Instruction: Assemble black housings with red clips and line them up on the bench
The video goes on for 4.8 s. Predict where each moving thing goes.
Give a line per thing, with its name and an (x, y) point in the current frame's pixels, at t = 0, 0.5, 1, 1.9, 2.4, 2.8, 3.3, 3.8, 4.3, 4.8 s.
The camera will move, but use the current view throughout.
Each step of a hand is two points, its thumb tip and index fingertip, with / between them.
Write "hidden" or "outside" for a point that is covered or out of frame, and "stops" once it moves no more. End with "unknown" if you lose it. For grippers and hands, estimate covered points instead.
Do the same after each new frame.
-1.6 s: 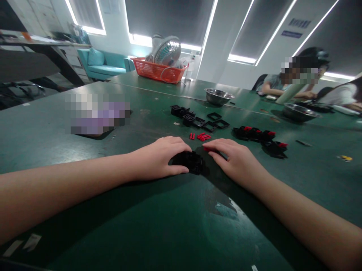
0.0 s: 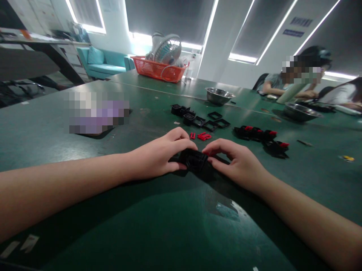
small red clip: (209, 158) (207, 154) (207, 155) (207, 153) (206, 153) (211, 148) (204, 160) (203, 161) stops
left hand: (181, 164)/(195, 152) (182, 163)/(196, 152) (182, 164)/(195, 153) (183, 164)/(196, 152) (184, 167)/(194, 152) (185, 173)/(192, 156) (185, 174)/(191, 159) (185, 176)/(191, 161) (186, 177)/(191, 160) (187, 178)/(190, 163)
right hand: (210, 158)/(204, 154) (210, 158)/(203, 155) (210, 156)/(204, 155) (210, 157)/(204, 156) (210, 156)/(204, 155) (211, 150)/(210, 146) (207, 163)/(203, 160) (208, 166)/(201, 163) (208, 165)/(200, 163) (206, 165)/(197, 163)

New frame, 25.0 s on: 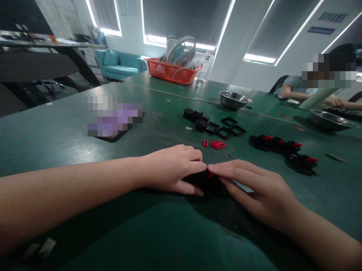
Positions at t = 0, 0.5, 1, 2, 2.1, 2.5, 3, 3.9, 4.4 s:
right hand: (226, 179)/(208, 172) (226, 179)/(209, 172) (226, 179)/(208, 172) (226, 181)/(208, 174) (226, 181)/(208, 174) (226, 181)/(208, 177) (227, 182)/(208, 178) (227, 184)/(211, 181) (227, 183)/(213, 182)

